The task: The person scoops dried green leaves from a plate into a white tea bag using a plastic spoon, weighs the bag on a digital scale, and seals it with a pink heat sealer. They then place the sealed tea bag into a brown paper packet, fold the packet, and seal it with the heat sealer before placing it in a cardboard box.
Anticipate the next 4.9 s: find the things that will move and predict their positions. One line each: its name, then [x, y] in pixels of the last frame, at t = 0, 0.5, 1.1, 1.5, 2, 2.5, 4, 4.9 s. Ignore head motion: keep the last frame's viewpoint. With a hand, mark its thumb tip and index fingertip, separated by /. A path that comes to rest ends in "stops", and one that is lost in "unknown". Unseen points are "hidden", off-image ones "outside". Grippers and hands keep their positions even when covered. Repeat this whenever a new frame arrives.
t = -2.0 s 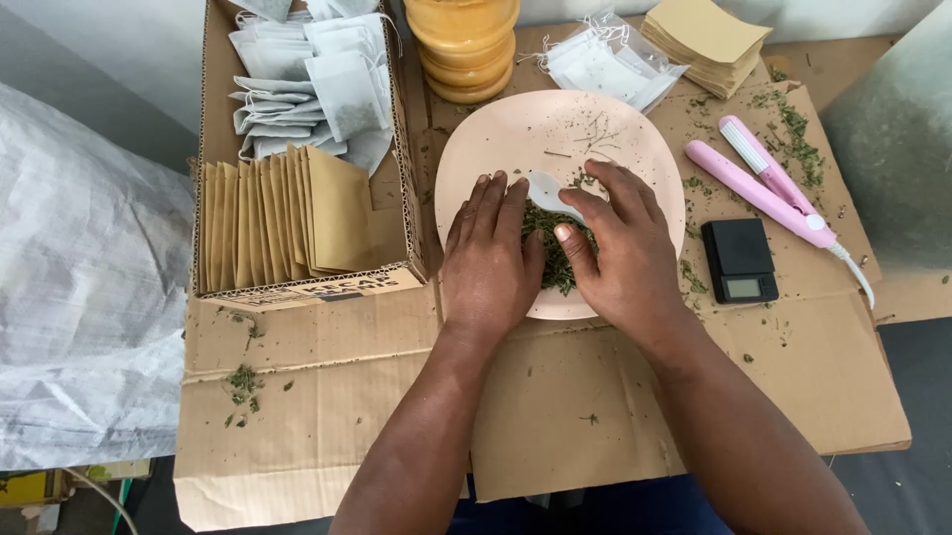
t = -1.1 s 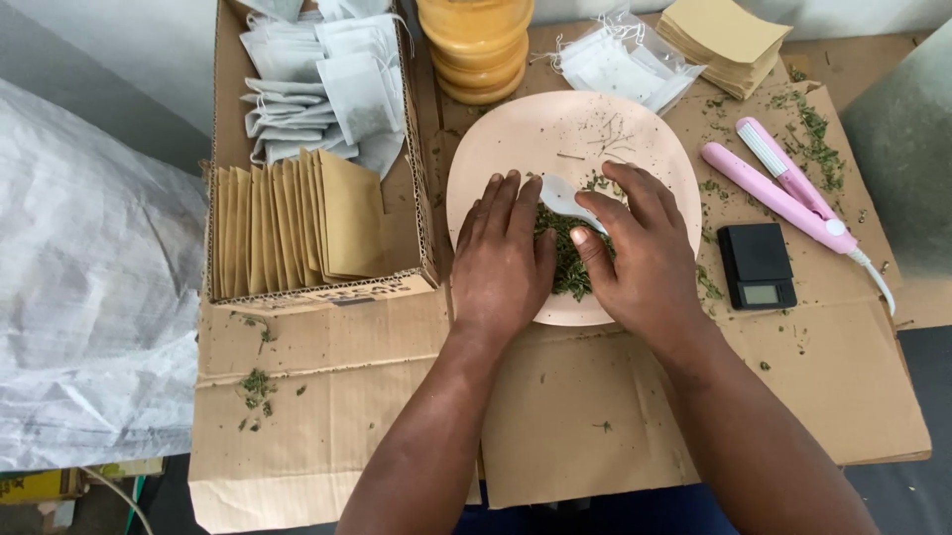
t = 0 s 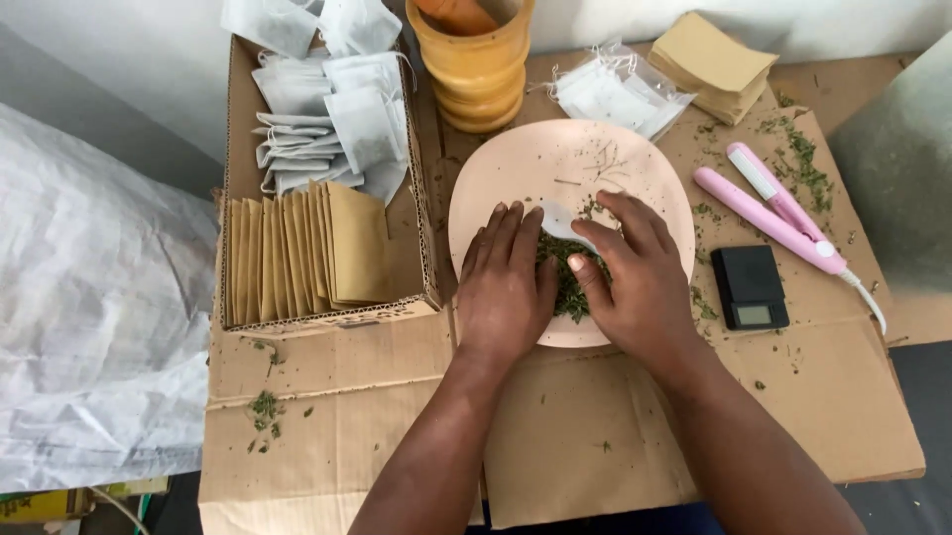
white tea bag: [363, 128] [363, 128] [363, 128] [369, 127] [407, 101] [588, 250] [547, 222] [549, 227]
left hand: [551, 258]/[537, 211] [554, 259]/[543, 211] [375, 72]/[366, 46] [354, 112]/[332, 98] [372, 90]/[363, 91] [569, 231]/[562, 209] [551, 235]/[545, 228] [547, 233]/[546, 225]
right hand: [573, 256]/[577, 225] [572, 255]/[575, 225] [547, 245]/[538, 220] [546, 233]/[539, 212] [574, 237]/[573, 189] [604, 273]/[631, 220] [726, 248]/[727, 230] [815, 325]/[787, 306]

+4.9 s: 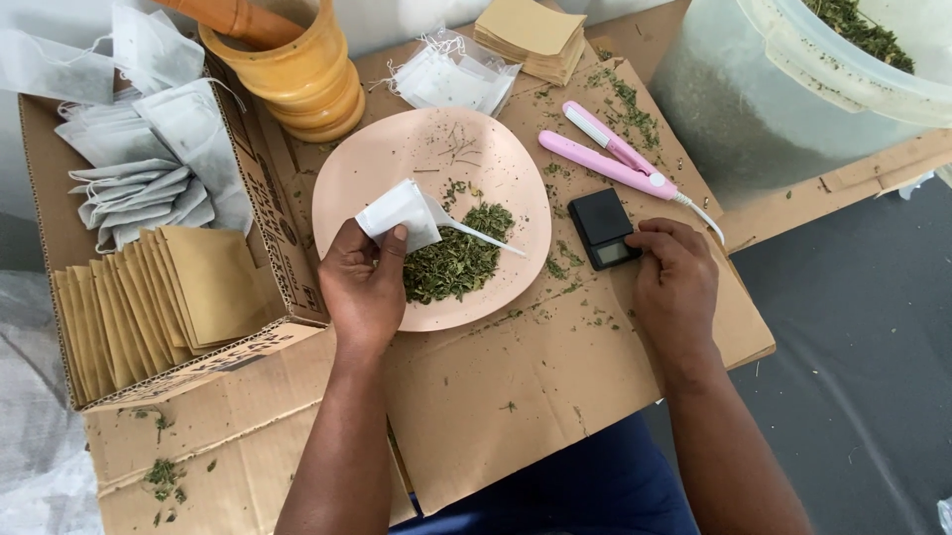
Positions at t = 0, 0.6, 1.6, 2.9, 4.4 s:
white tea bag: [402, 217] [403, 219] [413, 222] [430, 221] [599, 210]
left hand: [398, 223]/[397, 216] [398, 229]/[397, 220] [416, 228]/[409, 215] [425, 236]/[420, 225] [408, 228]/[407, 217]
right hand: [657, 245]/[632, 235] [669, 237]/[652, 217] [448, 234]/[440, 194] [462, 233]/[460, 196] [628, 214]/[626, 187]

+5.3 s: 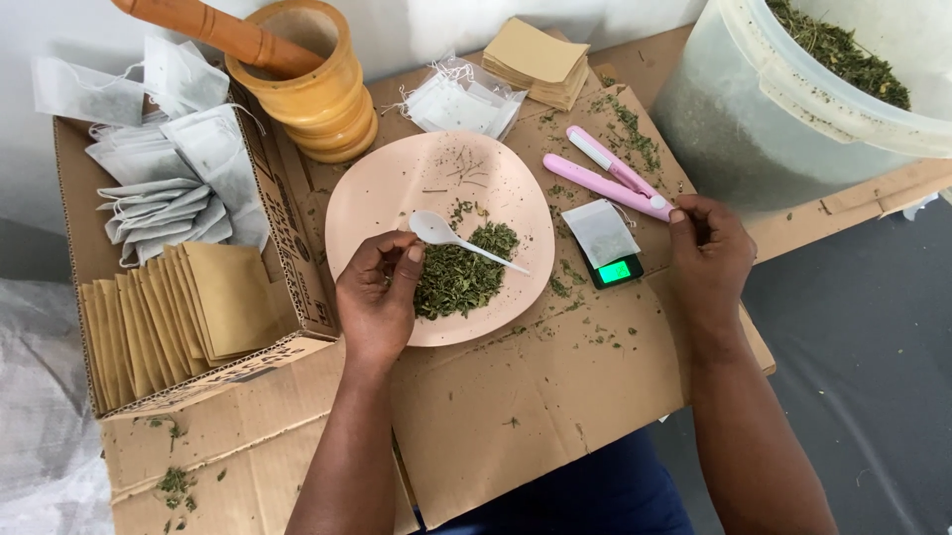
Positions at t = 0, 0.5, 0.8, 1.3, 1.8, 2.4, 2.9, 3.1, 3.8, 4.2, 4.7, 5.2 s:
white tea bag: [601, 233] [601, 233] [601, 233] [601, 233] [601, 233] [601, 233] [601, 233] [601, 233] [600, 232] [601, 208] [486, 235] [473, 254]
left hand: [415, 247]/[415, 238] [411, 246]/[412, 238] [411, 246]/[414, 238] [411, 246]/[414, 238] [412, 246]/[415, 238] [415, 247]/[415, 239] [415, 247]/[414, 236] [416, 246]/[416, 239] [413, 246]/[416, 238] [445, 263]/[447, 252] [468, 269]/[475, 225] [465, 268]/[468, 252]
right hand: [685, 212]/[679, 198] [685, 211]/[680, 198] [682, 213]/[679, 200] [684, 212]/[678, 198] [676, 214]/[672, 203] [668, 224]/[661, 205] [661, 225]/[655, 207] [645, 227]/[646, 210] [636, 233]/[636, 217] [634, 224]/[639, 207] [484, 283]/[474, 271] [537, 280]/[536, 265]

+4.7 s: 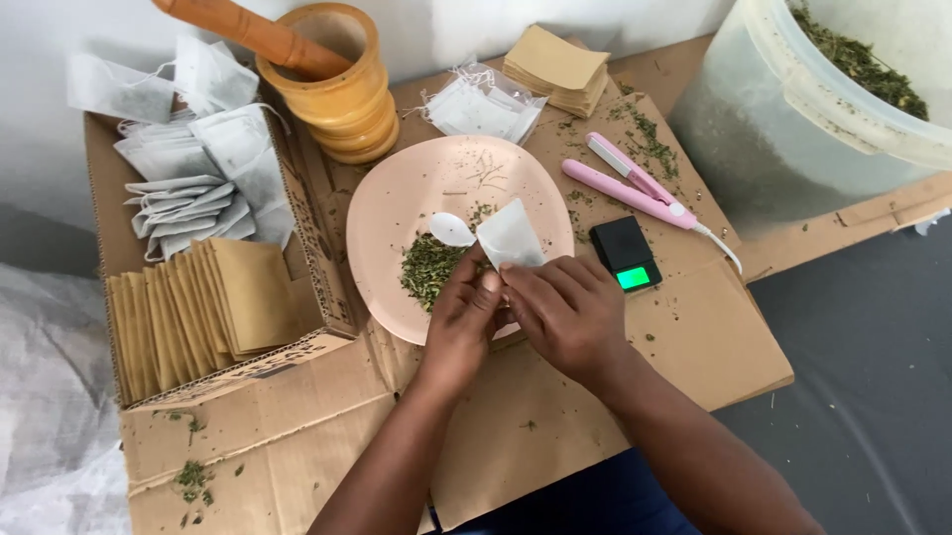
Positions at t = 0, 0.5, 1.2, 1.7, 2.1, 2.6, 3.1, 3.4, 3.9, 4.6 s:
white tea bag: [510, 238] [494, 257] [463, 245] stops
left hand: [494, 271]/[499, 228] [487, 271]/[490, 255] [436, 255]/[452, 234] [446, 262]/[457, 238] stops
right hand: [509, 285]/[501, 273] [561, 284]/[561, 269] [676, 260]/[659, 257] [681, 266]/[655, 263] [667, 259]/[651, 251] [661, 261]/[635, 245] [662, 260]/[633, 245] [663, 257]/[635, 244] [698, 264]/[653, 242] [700, 260]/[654, 267]

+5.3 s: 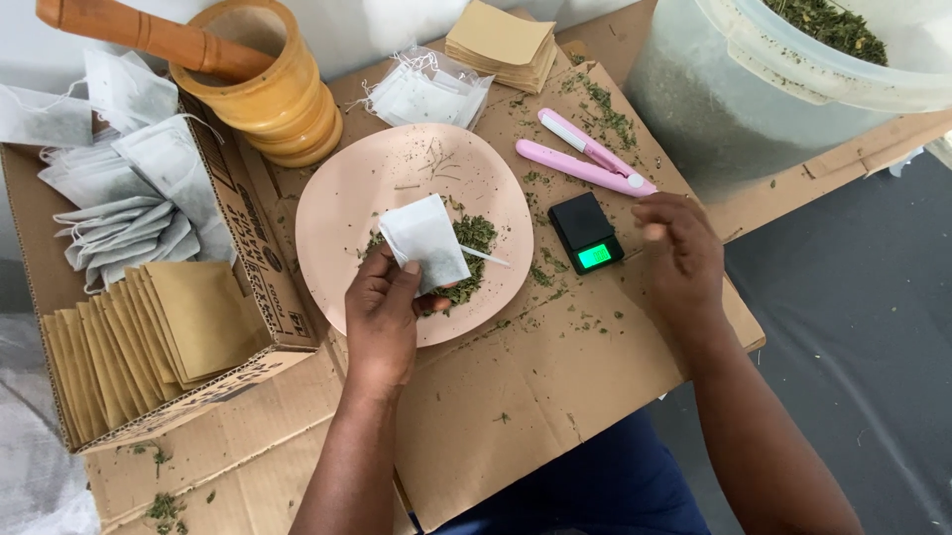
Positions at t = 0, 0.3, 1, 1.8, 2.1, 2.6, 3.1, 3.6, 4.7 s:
white tea bag: [425, 244] [446, 245] [516, 221] [580, 212] stops
left hand: [409, 260]/[413, 235] [426, 270]/[433, 234] [444, 298]/[442, 231] [432, 286]/[422, 227] [415, 279]/[402, 221] [404, 271]/[389, 220] stops
right hand: [660, 217]/[635, 209] [534, 257]/[525, 229] [546, 239]/[551, 196] [615, 217]/[621, 192] [651, 202]/[646, 190] [663, 195]/[649, 187] stops

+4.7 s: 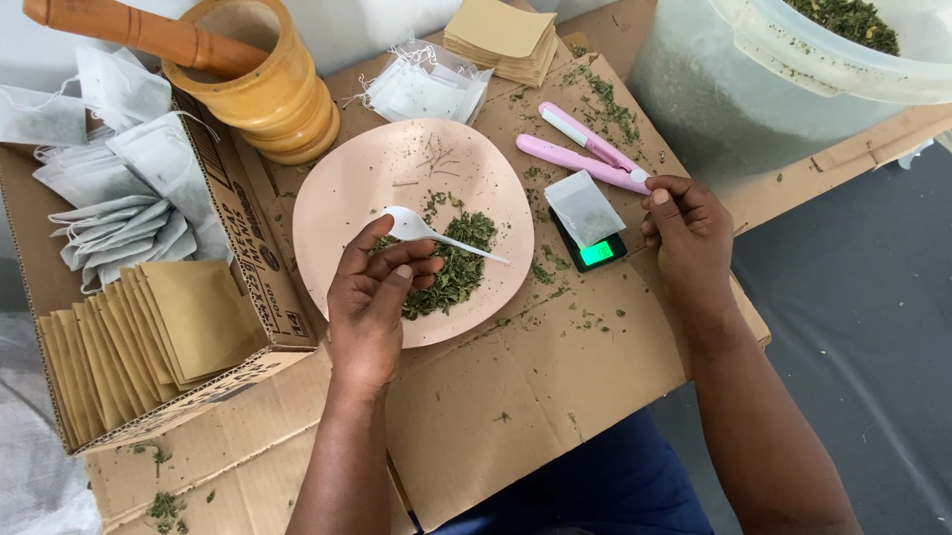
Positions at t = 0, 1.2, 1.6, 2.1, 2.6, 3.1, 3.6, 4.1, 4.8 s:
white tea bag: [585, 208] [584, 213] [575, 221] [417, 292] [396, 267] [366, 241] [387, 243] [397, 255] [405, 261]
pink heat sealer: [586, 150] [586, 150] [586, 150] [586, 150] [586, 150] [583, 148] [564, 132] [439, 228] [436, 228]
left hand: [405, 271]/[390, 219] [399, 272]/[383, 219] [400, 271]/[387, 219] [381, 275]/[384, 208] [375, 266]/[369, 247] [348, 245]/[340, 228] [364, 245]/[360, 230] [374, 245]/[373, 232] [379, 246]/[378, 228]
right hand: [663, 190]/[649, 183] [563, 182]/[552, 186] [560, 180]/[550, 193] [404, 256]/[375, 273] [470, 171]/[431, 137] [601, 175]/[583, 134] [583, 175]/[571, 91] [444, 258]/[429, 198] [440, 250]/[427, 204]

